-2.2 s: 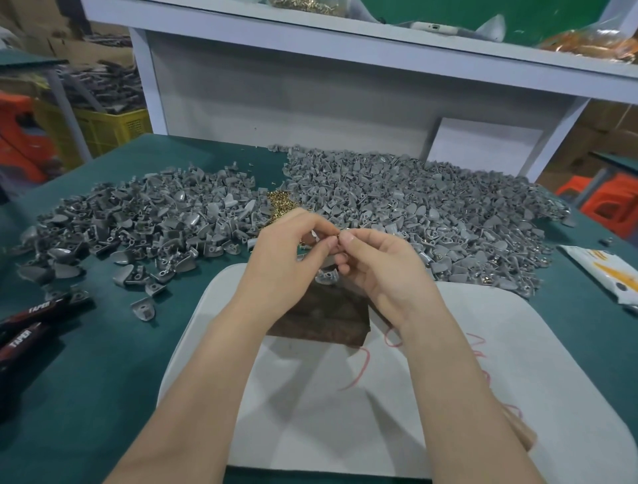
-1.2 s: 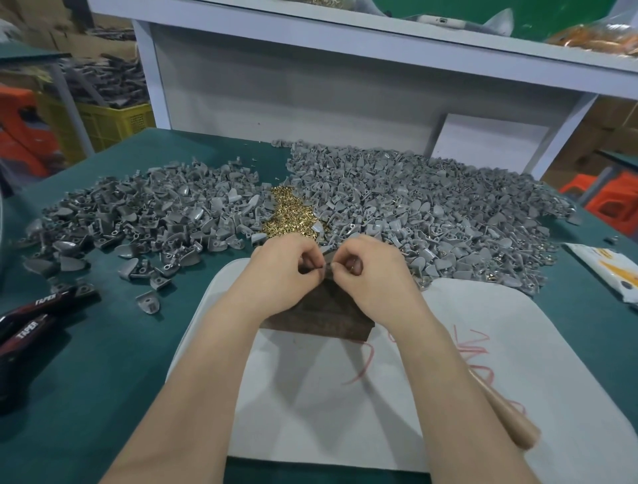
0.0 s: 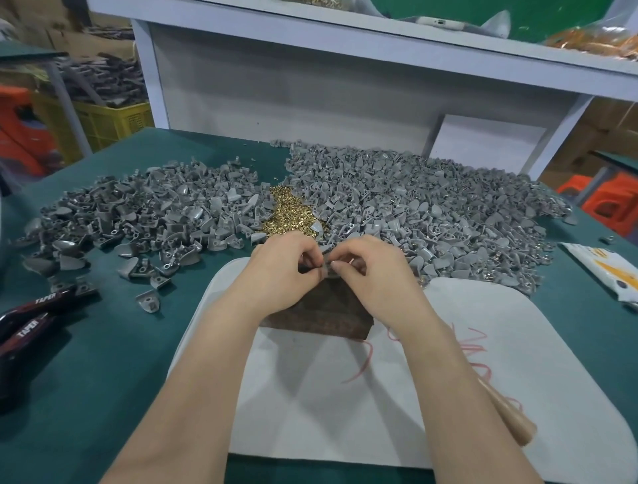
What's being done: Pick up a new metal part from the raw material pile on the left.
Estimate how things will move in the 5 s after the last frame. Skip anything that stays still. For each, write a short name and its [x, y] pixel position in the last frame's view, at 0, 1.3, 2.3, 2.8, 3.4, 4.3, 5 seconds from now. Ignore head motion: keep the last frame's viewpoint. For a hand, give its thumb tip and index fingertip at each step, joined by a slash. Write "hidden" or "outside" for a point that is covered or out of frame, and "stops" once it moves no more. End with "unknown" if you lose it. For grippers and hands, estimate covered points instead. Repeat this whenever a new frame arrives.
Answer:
wooden-handled hammer: [427, 339] [427, 339] [427, 339] [434, 321] [457, 324] [443, 320] [446, 321]
left hand: [331, 267]/[325, 268] [329, 268]/[325, 269] [329, 268]/[324, 268] [325, 266]/[321, 270] [321, 267]/[317, 270] [320, 266]/[321, 266] [245, 188]/[248, 179]
right hand: [332, 262]/[324, 256] [352, 253]/[342, 247] [332, 258]/[327, 259] [376, 273]/[384, 285] [386, 281]/[370, 237] [379, 271]/[379, 262] [333, 220]/[345, 180]

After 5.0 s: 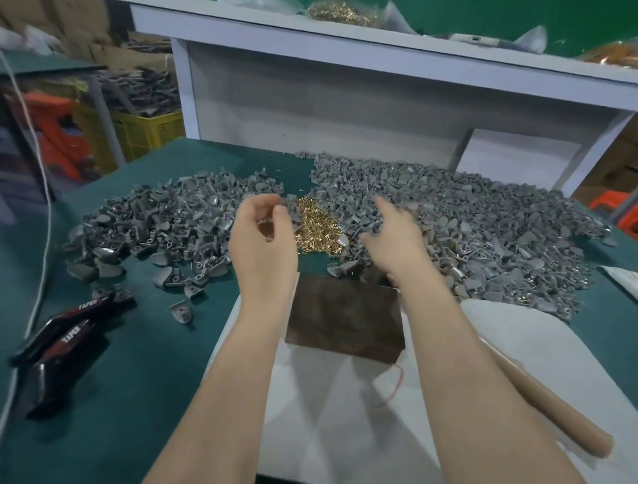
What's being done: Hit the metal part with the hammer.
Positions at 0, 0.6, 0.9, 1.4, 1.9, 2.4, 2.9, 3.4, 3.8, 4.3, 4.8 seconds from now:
small gray metal bracket: hidden [289, 228] [315, 223] [284, 210] [269, 206] [373, 276] [362, 288] stops
left hand: [280, 203]/[284, 195] [263, 223]/[261, 200] [316, 226]/[321, 211] [275, 204]/[279, 202] [265, 203]/[267, 207] [375, 274]/[370, 274] [362, 283]/[364, 286] [361, 284]/[360, 290] stops
right hand: [361, 235]/[374, 195] [296, 227]/[289, 229] [321, 222]/[316, 224] [291, 211]/[287, 211] [280, 229]/[270, 238] [401, 256]/[395, 255] [363, 279]/[361, 280] [363, 274]/[360, 277] [362, 277]/[358, 280] [362, 275]/[358, 275] [365, 276]/[361, 279]

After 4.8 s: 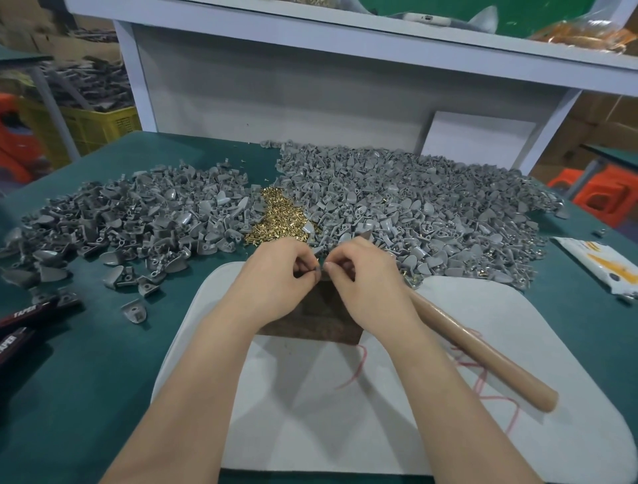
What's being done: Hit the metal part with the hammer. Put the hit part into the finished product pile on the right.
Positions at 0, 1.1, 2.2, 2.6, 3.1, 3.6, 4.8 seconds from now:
wooden-handled hammer: [444, 324] [444, 324] [444, 324] [443, 320] [438, 324] [452, 304] [437, 333]
left hand: [319, 269]/[318, 275] [319, 270]/[318, 275] [320, 269]/[318, 274] [313, 267]/[310, 270] [312, 266]/[309, 270] [313, 266]/[310, 269] [242, 197]/[237, 180]
right hand: [327, 260]/[323, 264] [326, 265]/[319, 261] [341, 250]/[335, 246] [379, 269]/[391, 276] [357, 277]/[329, 234] [379, 241]/[367, 189] [330, 194]/[355, 147]

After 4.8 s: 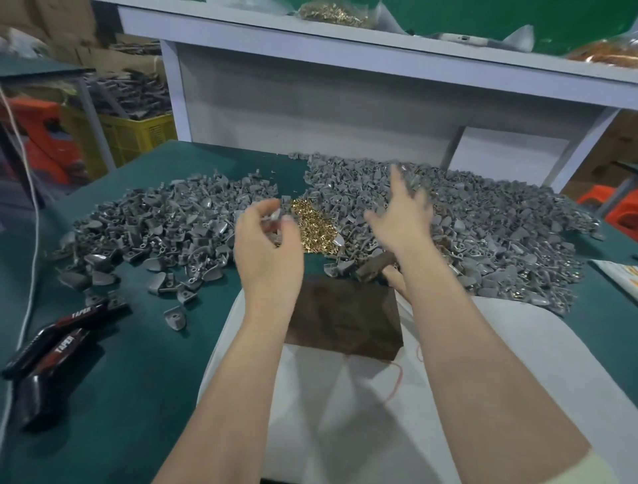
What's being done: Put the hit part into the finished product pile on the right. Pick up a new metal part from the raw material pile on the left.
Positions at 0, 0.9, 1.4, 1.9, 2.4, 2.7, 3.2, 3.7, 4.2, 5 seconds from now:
small gray metal bracket: hidden [329, 232] [276, 210] [343, 235] [360, 286] [360, 288] [359, 283] [361, 287] stops
left hand: [285, 212]/[281, 195] [335, 236]/[338, 221] [270, 215]/[266, 209] [338, 237]/[336, 235] [361, 283]/[361, 288] [360, 284]/[359, 289] stops
right hand: [364, 209]/[391, 164] [326, 218]/[328, 219] [303, 256]/[302, 246] [349, 221]/[337, 222] [364, 280]/[354, 278] [365, 278]/[360, 280] [367, 275]/[362, 273] [364, 280]/[359, 276] [365, 276]/[361, 282] [373, 274]/[369, 275]

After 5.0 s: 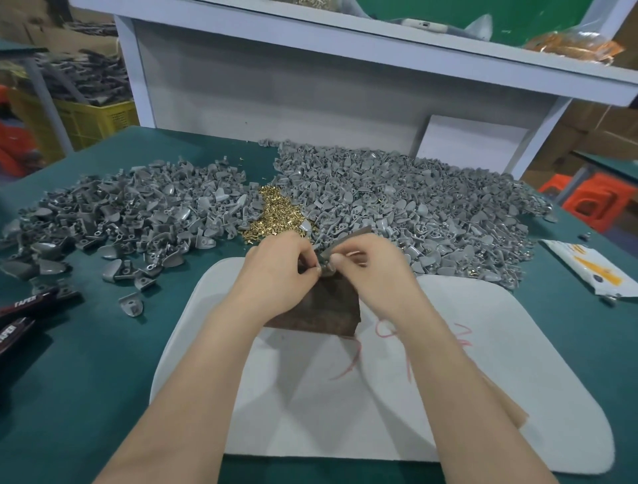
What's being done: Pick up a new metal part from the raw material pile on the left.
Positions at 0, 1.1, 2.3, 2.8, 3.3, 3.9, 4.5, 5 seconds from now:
wooden-handled hammer: [424, 327] [439, 325] [414, 322] stops
small gray metal bracket: [325, 266] [316, 266] [317, 246] hidden hidden hidden hidden hidden
small gray metal bracket: [132, 304] [132, 304] [132, 304] [132, 304] [258, 222] [311, 236] [313, 255] [229, 192]
left hand: [319, 264]/[317, 270] [310, 262]/[307, 269] [312, 247]/[317, 245] [257, 168]/[259, 146] [221, 177]/[219, 155] [311, 244]/[313, 224] [315, 261]/[321, 243] [225, 184]/[222, 180]
right hand: [335, 255]/[332, 256] [366, 271]/[335, 220] [319, 243]/[313, 241] unknown

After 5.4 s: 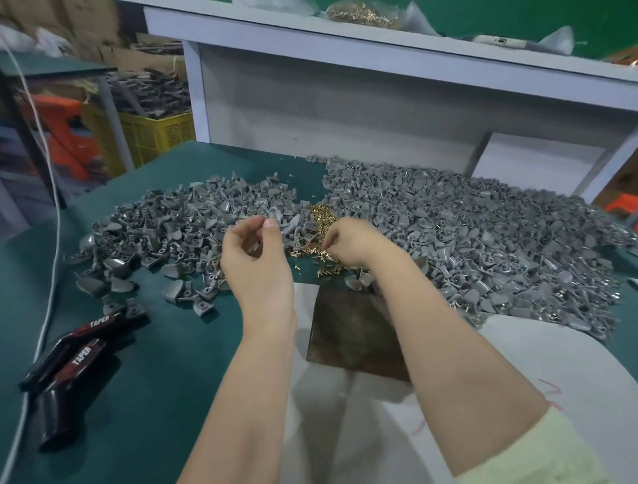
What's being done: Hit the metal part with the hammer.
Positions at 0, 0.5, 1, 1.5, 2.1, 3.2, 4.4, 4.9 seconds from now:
wooden-handled hammer: [488, 359] [488, 359] [488, 359] [488, 359] [488, 359] [488, 359] [498, 382] [552, 372]
small gray metal bracket: [271, 217] [276, 217] [298, 220] [386, 286] [389, 303] [388, 299] [392, 305] [391, 304]
left hand: [266, 218]/[263, 217] [273, 220]/[270, 218] [297, 224]/[293, 221] [379, 286]/[385, 276] [385, 302]/[388, 305] [386, 301]/[383, 304] [383, 300]/[381, 302] [381, 299]/[381, 304]
right hand: [335, 244]/[324, 247] [347, 245]/[319, 250] [328, 264]/[326, 263] [403, 268]/[401, 259] [398, 298]/[382, 290] [399, 292]/[383, 280] [422, 285]/[424, 282] [473, 309]/[462, 257]

